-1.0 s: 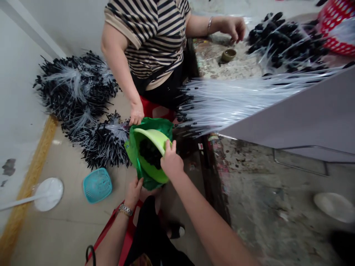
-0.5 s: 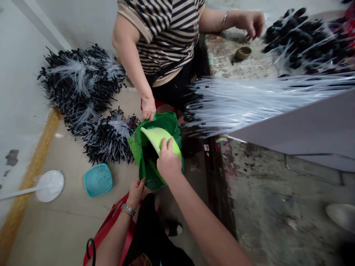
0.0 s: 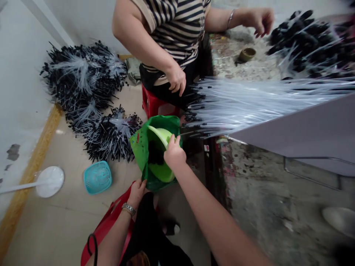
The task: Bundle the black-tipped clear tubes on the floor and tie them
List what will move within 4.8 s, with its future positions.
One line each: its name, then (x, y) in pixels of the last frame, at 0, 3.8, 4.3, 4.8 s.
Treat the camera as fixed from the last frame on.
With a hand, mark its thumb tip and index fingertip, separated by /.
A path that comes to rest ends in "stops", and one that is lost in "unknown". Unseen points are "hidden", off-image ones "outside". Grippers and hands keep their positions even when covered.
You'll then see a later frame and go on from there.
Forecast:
green plastic bag: (146, 150) (165, 144) stops
left hand: (148, 180)/(148, 185) outside/(226, 263) outside unknown

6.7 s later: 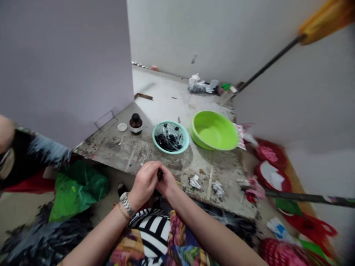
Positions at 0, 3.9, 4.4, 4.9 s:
handful of small black tips: (160, 174) (203, 212) (209, 206) (215, 200)
left hand: (157, 172)/(161, 166) (193, 196)/(196, 200) (201, 200)/(203, 202) (213, 203)/(216, 210)

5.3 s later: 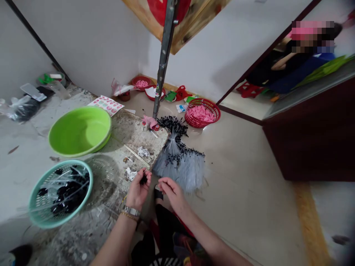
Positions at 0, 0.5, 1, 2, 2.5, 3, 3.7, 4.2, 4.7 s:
handful of small black tips: (143, 179) (146, 147) (146, 144) (148, 137) (148, 137) (148, 137) (148, 137) (148, 137) hidden
red plastic stool: (180, 210) (180, 210) (180, 210) (186, 223) (193, 243) (182, 232) stops
left hand: (143, 172)/(145, 169) (146, 141)/(149, 144) (148, 138)/(151, 137) unknown
right hand: (161, 183)/(158, 183) (174, 195)/(172, 196) (180, 194)/(178, 196) (187, 194)/(187, 196) (214, 238)/(213, 236) (234, 247)/(235, 246) (250, 216)/(250, 216) (218, 190)/(218, 189) (213, 183)/(214, 183)

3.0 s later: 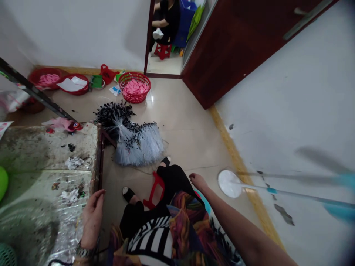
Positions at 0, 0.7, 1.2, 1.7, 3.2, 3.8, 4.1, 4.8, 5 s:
yellowish tying string: hidden hidden hidden (170, 152) (170, 152) (166, 144) (165, 142) (163, 139) (162, 137)
left hand: (103, 195)/(104, 192) (146, 168)/(143, 170) unknown
right hand: (187, 178)/(188, 176) (191, 150)/(191, 150) (169, 147)/(170, 146) (169, 143)/(170, 142) (167, 140)/(168, 141) (164, 138)/(166, 139) (164, 137)/(166, 138) (162, 133)/(163, 134) (161, 129)/(163, 130)

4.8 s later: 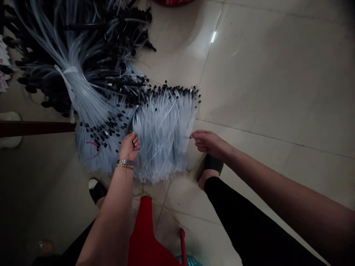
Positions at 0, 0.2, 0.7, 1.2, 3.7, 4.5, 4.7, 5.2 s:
bundle of black-tipped clear tubes: (163, 135) (162, 135) (159, 133) (161, 135) (167, 150) (172, 162) stops
yellowish tying string: (189, 138) (188, 132) (156, 146) (157, 139) (165, 180) (170, 183) (171, 182) (173, 182)
left hand: (137, 131)/(136, 137) (141, 129)/(140, 135) (153, 136)/(152, 141) (157, 136)/(157, 142) (162, 182)/(164, 192) (168, 199)/(171, 211) (170, 198)/(173, 210) (170, 186)/(175, 198)
right hand: (191, 134)/(193, 136) (194, 121)/(199, 124) (161, 148)/(167, 153) (162, 137)/(165, 143) (155, 170)/(156, 175) (149, 153)/(150, 153) (157, 154)/(160, 154) (157, 151)/(163, 149)

